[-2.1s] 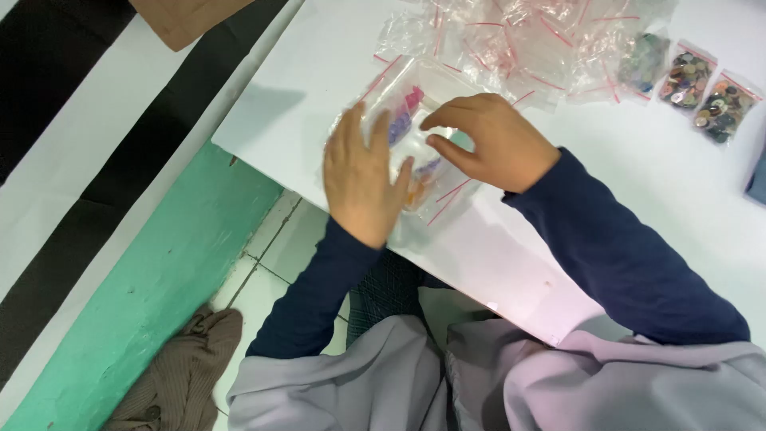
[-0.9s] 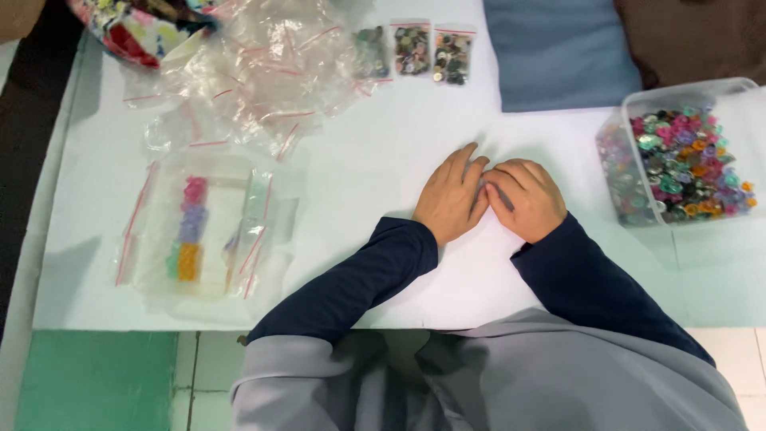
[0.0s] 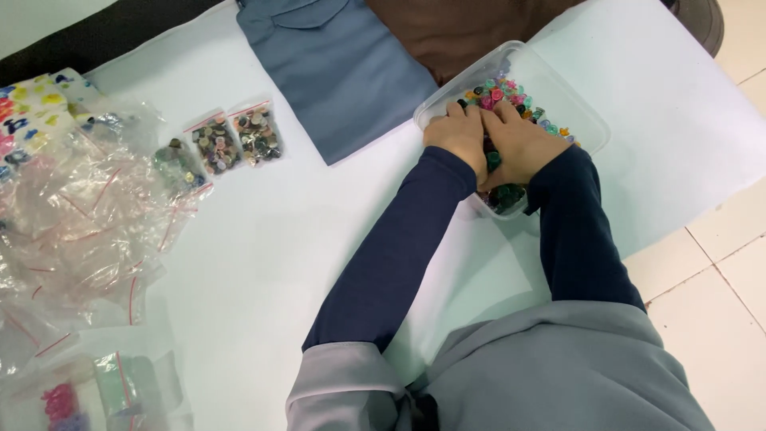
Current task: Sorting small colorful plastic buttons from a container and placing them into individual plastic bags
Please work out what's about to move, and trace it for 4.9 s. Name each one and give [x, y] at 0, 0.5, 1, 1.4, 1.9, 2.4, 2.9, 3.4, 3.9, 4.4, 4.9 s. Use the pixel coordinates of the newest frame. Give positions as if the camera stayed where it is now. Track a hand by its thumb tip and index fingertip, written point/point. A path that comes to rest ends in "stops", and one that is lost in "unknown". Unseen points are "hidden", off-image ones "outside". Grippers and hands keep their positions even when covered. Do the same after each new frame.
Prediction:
translucent teal button: hidden hidden hidden hidden hidden hidden hidden hidden [510, 109] [373, 202] [376, 195]
left hand: [475, 170]/[466, 118] [474, 162]/[469, 130] [467, 134]/[479, 103] [464, 117]/[476, 107] [453, 109]/[479, 103] [478, 84]/[492, 84] [487, 134]/[483, 127] [472, 156]/[480, 144] [445, 145]/[448, 127] [363, 206]/[356, 197] [363, 207]/[351, 204]
right hand: [484, 185]/[477, 114] [494, 160]/[483, 121] [478, 138]/[492, 108] [478, 141]/[491, 115] [488, 127]/[494, 89] [496, 110]/[497, 82] [485, 170]/[489, 141] [505, 131]/[499, 120] [506, 111]/[502, 96] [370, 206]/[364, 201] [375, 201]/[369, 190]

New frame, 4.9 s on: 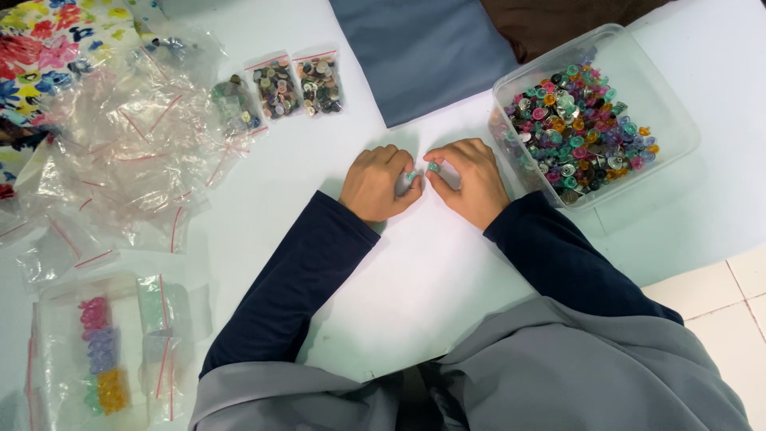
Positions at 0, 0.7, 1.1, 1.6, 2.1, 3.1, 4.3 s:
left hand: [418, 178]/[406, 172] [414, 179]/[405, 171] [413, 179]/[404, 170] [414, 179]/[405, 170] [454, 167]/[448, 144] [545, 134]/[533, 134] [531, 140]/[566, 100]
right hand: [430, 173]/[427, 162] [429, 175]/[426, 162] [432, 175]/[428, 161] [431, 174]/[427, 160] [492, 151]/[490, 134] [568, 133]/[570, 108] [597, 129]/[568, 105]

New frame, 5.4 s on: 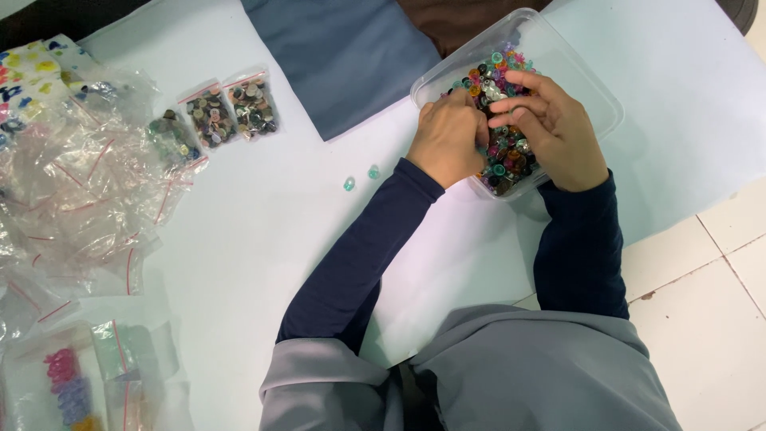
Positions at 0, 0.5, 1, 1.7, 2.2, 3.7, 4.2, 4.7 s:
translucent teal button: hidden hidden [478, 123] hidden hidden [353, 181] stops
left hand: [469, 155]/[484, 150] [484, 135]/[481, 129] [406, 156]/[418, 143] [301, 211]/[297, 197] [298, 219]/[295, 208] [298, 217]/[297, 208] [298, 213]/[296, 206] [398, 187]/[391, 168]
right hand: [515, 108]/[507, 76] [497, 116]/[503, 109] [465, 126]/[475, 103] [310, 209]/[322, 198] [318, 213]/[323, 191] [383, 173]/[364, 159] [382, 177]/[361, 161] [401, 133]/[382, 118]

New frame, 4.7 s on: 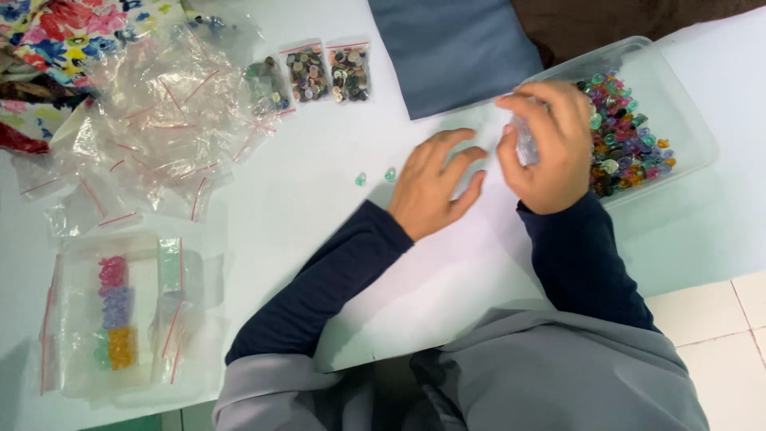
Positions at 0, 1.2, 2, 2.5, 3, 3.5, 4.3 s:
translucent teal button: hidden hidden hidden hidden hidden [600, 96] [437, 182]
translucent teal button: hidden hidden hidden hidden hidden [613, 99] [463, 162]
left hand: [483, 174]/[484, 153] [586, 126]/[583, 110] [576, 105]/[598, 92] [577, 84]/[595, 90] [612, 77]/[602, 100] [603, 103]/[602, 92] [451, 185]/[427, 182]
right hand: [511, 120]/[499, 101] [577, 139]/[585, 102] [592, 116]/[589, 100] [600, 111]/[585, 102] [625, 90]/[595, 91] [613, 107]/[609, 85] [460, 168]/[459, 158]

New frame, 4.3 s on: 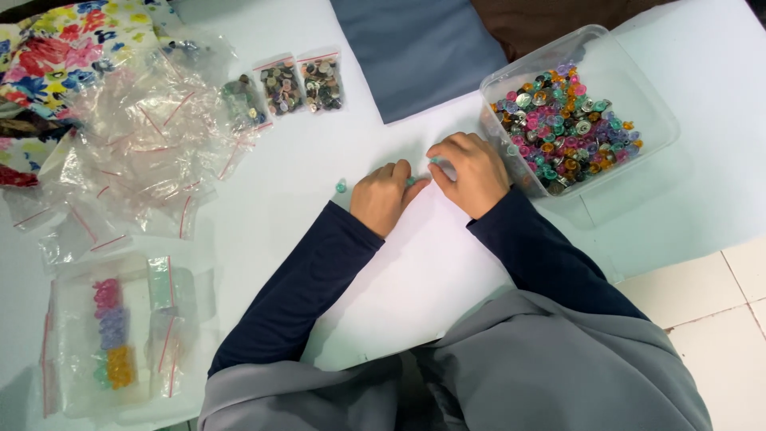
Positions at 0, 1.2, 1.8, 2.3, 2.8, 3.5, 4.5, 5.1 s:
translucent teal button: hidden hidden hidden hidden hidden hidden [367, 182] [347, 195]
left hand: [425, 182]/[402, 181] [404, 183]/[401, 162] [418, 182]/[409, 142] [525, 163]/[526, 131] [503, 124]/[510, 127] [537, 127]/[539, 113] [361, 189]/[355, 182] [365, 201]/[335, 169]
right hand: [434, 165]/[431, 156] [435, 169]/[426, 151] [445, 164]/[435, 143] [538, 153]/[532, 111] [552, 126]/[543, 114] [538, 128]/[545, 108] [384, 181]/[384, 176] [370, 197]/[354, 174]

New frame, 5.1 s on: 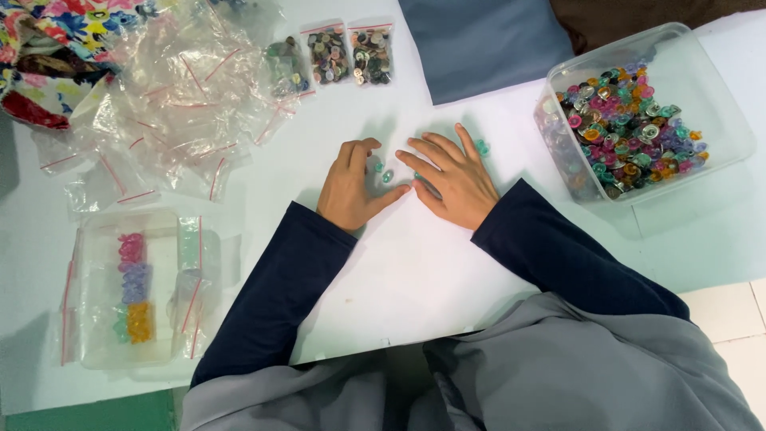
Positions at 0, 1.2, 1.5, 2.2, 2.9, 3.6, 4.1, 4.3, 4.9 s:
left hand: [405, 184]/[379, 147] [399, 181]/[394, 168] [400, 180]/[393, 166] [403, 181]/[391, 164] [592, 168]/[602, 141] [587, 117]/[587, 113] [587, 112]/[593, 103] [587, 113]/[595, 94] [594, 113]/[629, 64]
right hand: [412, 180]/[399, 155] [422, 172]/[412, 168] [424, 173]/[414, 170] [429, 171]/[419, 162] [598, 153]/[613, 94] [598, 141]/[598, 107] [619, 131]/[613, 97] [630, 119]/[618, 98] [657, 102]/[633, 89]

